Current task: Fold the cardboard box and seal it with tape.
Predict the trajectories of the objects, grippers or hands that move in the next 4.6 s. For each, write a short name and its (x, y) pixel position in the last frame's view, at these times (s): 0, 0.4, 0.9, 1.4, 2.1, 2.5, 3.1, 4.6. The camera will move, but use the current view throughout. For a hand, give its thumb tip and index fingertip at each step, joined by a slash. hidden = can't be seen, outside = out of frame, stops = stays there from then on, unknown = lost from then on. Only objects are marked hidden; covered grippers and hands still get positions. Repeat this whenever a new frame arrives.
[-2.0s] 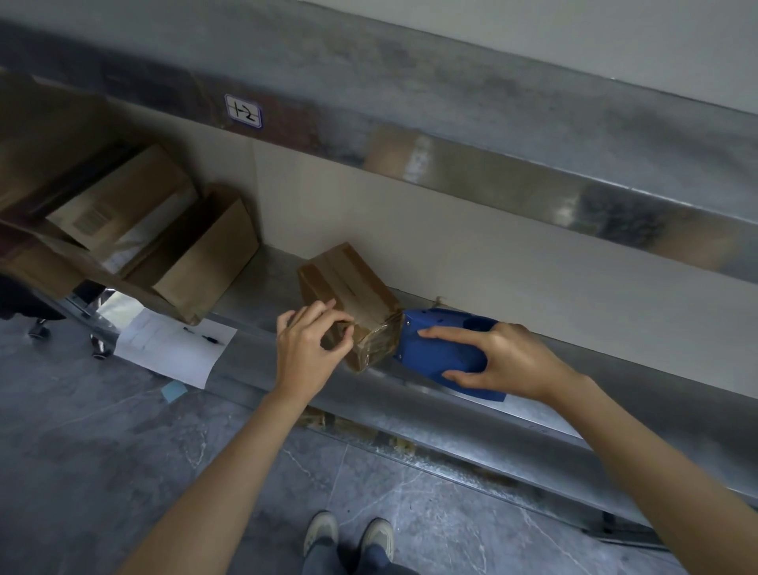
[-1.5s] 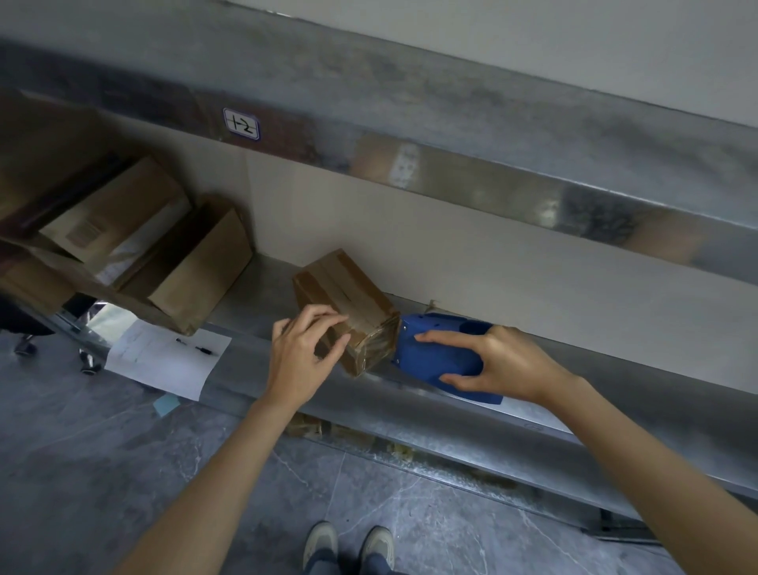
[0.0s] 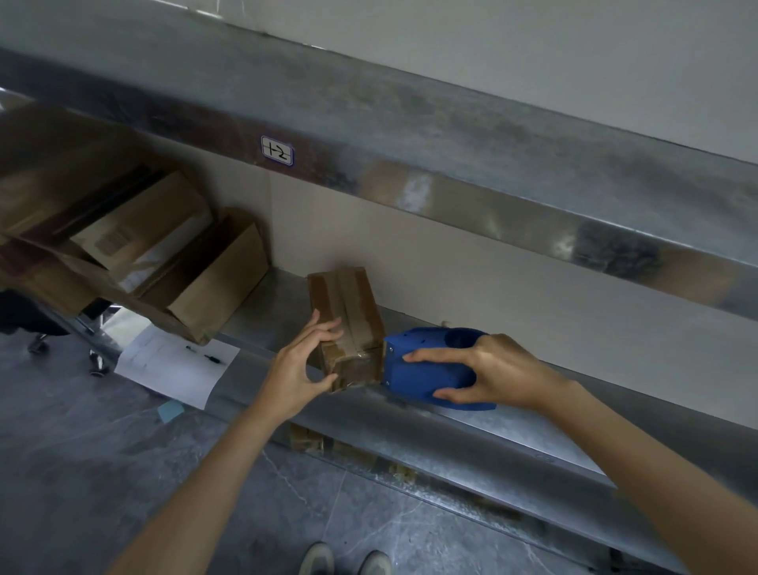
blue tape dispenser: (439, 368) (453, 362) (475, 359) (447, 351) (435, 344) (444, 343) (441, 341) (450, 341)
left hand: (341, 376)/(343, 335) (340, 377)/(342, 337) (340, 380)/(342, 339) (343, 380)/(343, 340) (340, 378)/(343, 340) (342, 379)/(343, 340) (339, 376)/(341, 333) (339, 356)/(341, 333)
right hand: (435, 385)/(406, 344) (450, 376)/(421, 339) (468, 380)/(443, 338) (428, 371)/(417, 327) (411, 348)/(412, 309) (423, 353)/(435, 308) (401, 364)/(408, 316) (374, 343)/(373, 331)

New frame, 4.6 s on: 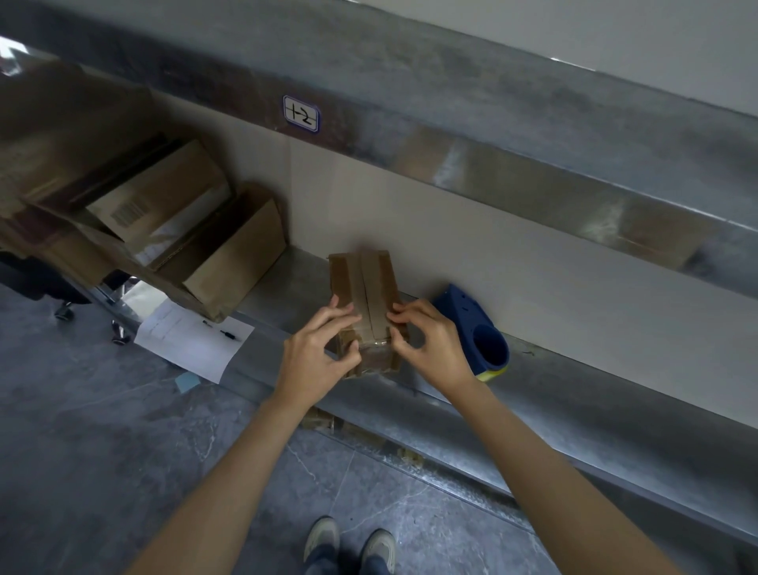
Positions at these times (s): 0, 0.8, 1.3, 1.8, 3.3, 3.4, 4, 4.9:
left hand: (356, 342)/(359, 319) (345, 336)/(360, 314) (342, 342)/(360, 317) (344, 340)/(357, 316) (387, 358)/(370, 319) (388, 362)/(372, 323) (344, 325)/(330, 282) (352, 326)/(339, 264)
right hand: (393, 330)/(392, 318) (410, 329)/(393, 312) (409, 333)/(391, 312) (405, 331)/(393, 313) (408, 334)/(396, 301) (413, 325)/(397, 297) (405, 346)/(415, 304) (357, 325)/(415, 287)

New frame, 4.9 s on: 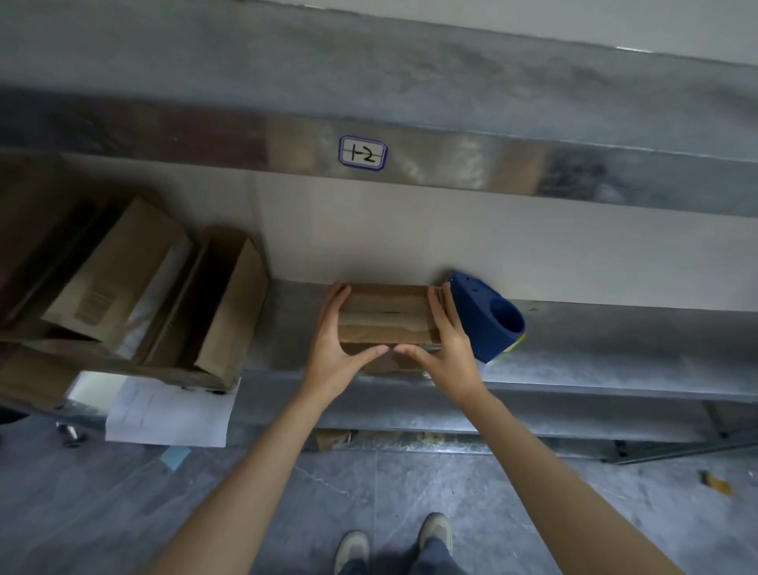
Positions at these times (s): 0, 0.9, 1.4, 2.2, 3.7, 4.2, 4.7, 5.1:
small taped cardboard box: (387, 325) (386, 327) (354, 336) (407, 363) (508, 347) stops
blue tape dispenser: (484, 317) (484, 317) (484, 317) (484, 317) (480, 312) (497, 293) (501, 327) (504, 349)
left hand: (387, 345)/(350, 286) (379, 350)/(356, 292) (336, 365)/(321, 320) (388, 389)/(363, 361) (413, 375)/(371, 337) (413, 350)/(382, 314) (422, 327)/(424, 301) (417, 353)/(436, 332)
right hand: (395, 342)/(431, 285) (398, 347)/(425, 289) (394, 337)/(404, 289) (408, 381)/(395, 325) (482, 331)/(460, 276) (488, 300)/(477, 258) (511, 348)/(483, 314) (516, 371)/(482, 343)

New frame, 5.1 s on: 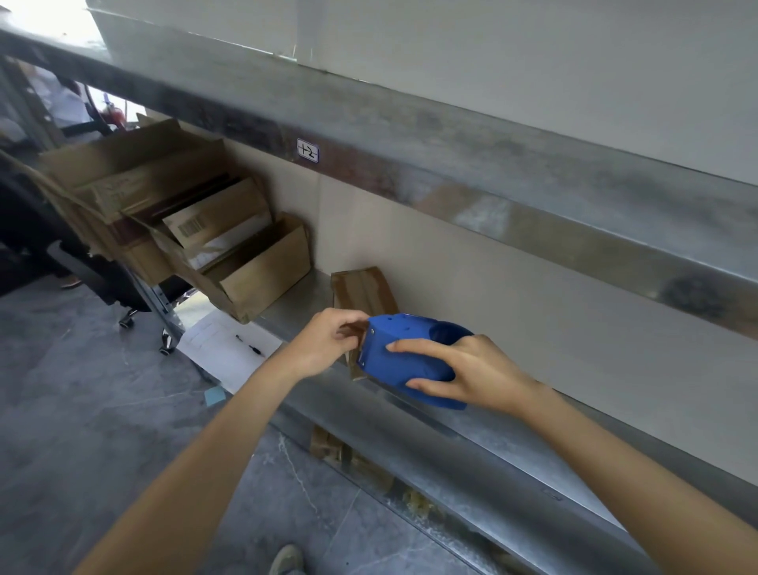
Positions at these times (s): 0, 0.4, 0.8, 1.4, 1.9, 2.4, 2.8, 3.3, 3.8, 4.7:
blue tape dispenser: (416, 358) (411, 360) (441, 365) (472, 365) (468, 366) (465, 362) (465, 365) (465, 364) (465, 358) (461, 351)
left hand: (357, 338)/(379, 329) (350, 344)/(372, 331) (332, 346)/(345, 332) (333, 349)/(346, 325) (342, 348)/(350, 331) (346, 341)/(348, 332) (342, 335)/(346, 320) (344, 343)/(347, 322) (361, 368)/(356, 322) (353, 364)/(350, 325)
right hand: (411, 375)/(391, 338) (405, 374)/(384, 340) (439, 381)/(414, 347) (466, 381)/(443, 346) (463, 378)/(442, 343) (459, 378)/(445, 338) (458, 381)/(445, 342) (458, 379)/(444, 341) (458, 374)/(444, 337) (452, 364)/(431, 333)

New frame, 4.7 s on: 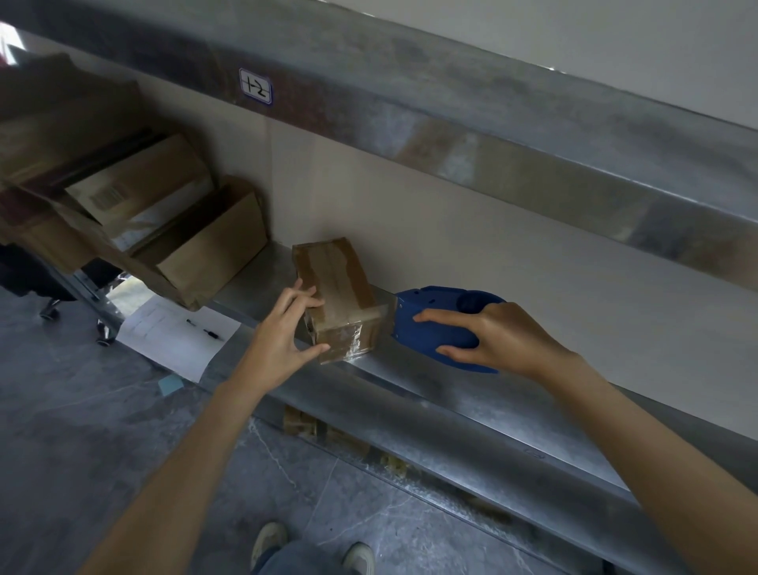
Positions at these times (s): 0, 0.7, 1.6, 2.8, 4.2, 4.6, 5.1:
blue tape dispenser: (449, 326) (460, 323) (424, 320) (416, 325) (429, 322) stops
left hand: (329, 348)/(322, 304) (323, 341)/(317, 304) (324, 344)/(317, 303) (324, 344)/(317, 300) (310, 314)/(315, 301) (304, 313)/(317, 300) (303, 314)/(315, 298)
right hand: (440, 340)/(415, 309) (458, 340)/(431, 310) (409, 331)/(390, 298) (406, 328)/(419, 284) (367, 299)/(362, 278) (372, 301)/(363, 282) (376, 301)/(361, 285)

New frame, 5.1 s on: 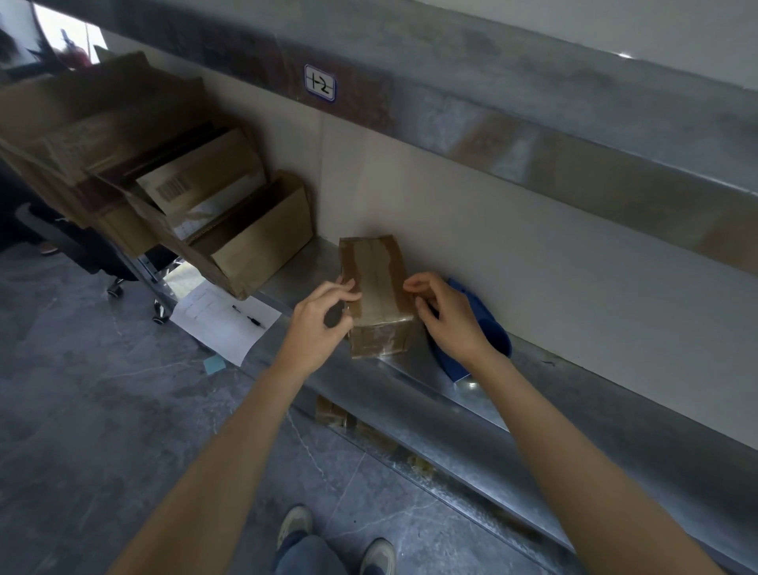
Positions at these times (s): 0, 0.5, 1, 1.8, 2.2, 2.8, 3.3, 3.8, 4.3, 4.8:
small taped cardboard box: (377, 295) (377, 294) (378, 294) (378, 294) (363, 294) (347, 284) (361, 291) (362, 285) stops
left hand: (346, 312)/(358, 297) (371, 313)/(362, 299) (377, 332)/(361, 296) (369, 331)/(358, 293) (331, 321)/(323, 289) (333, 316)/(306, 271) (324, 298)/(323, 251) (354, 276)/(340, 234) (359, 271)/(347, 242) (357, 267)/(349, 242)
right hand: (419, 303)/(405, 286) (390, 306)/(402, 279) (387, 327)/(400, 285) (395, 323)/(394, 288) (371, 340)/(377, 300) (325, 326)/(351, 296) (380, 310)/(410, 269) (374, 282)/(412, 262) (380, 278)/(401, 264) (373, 276)/(400, 260)

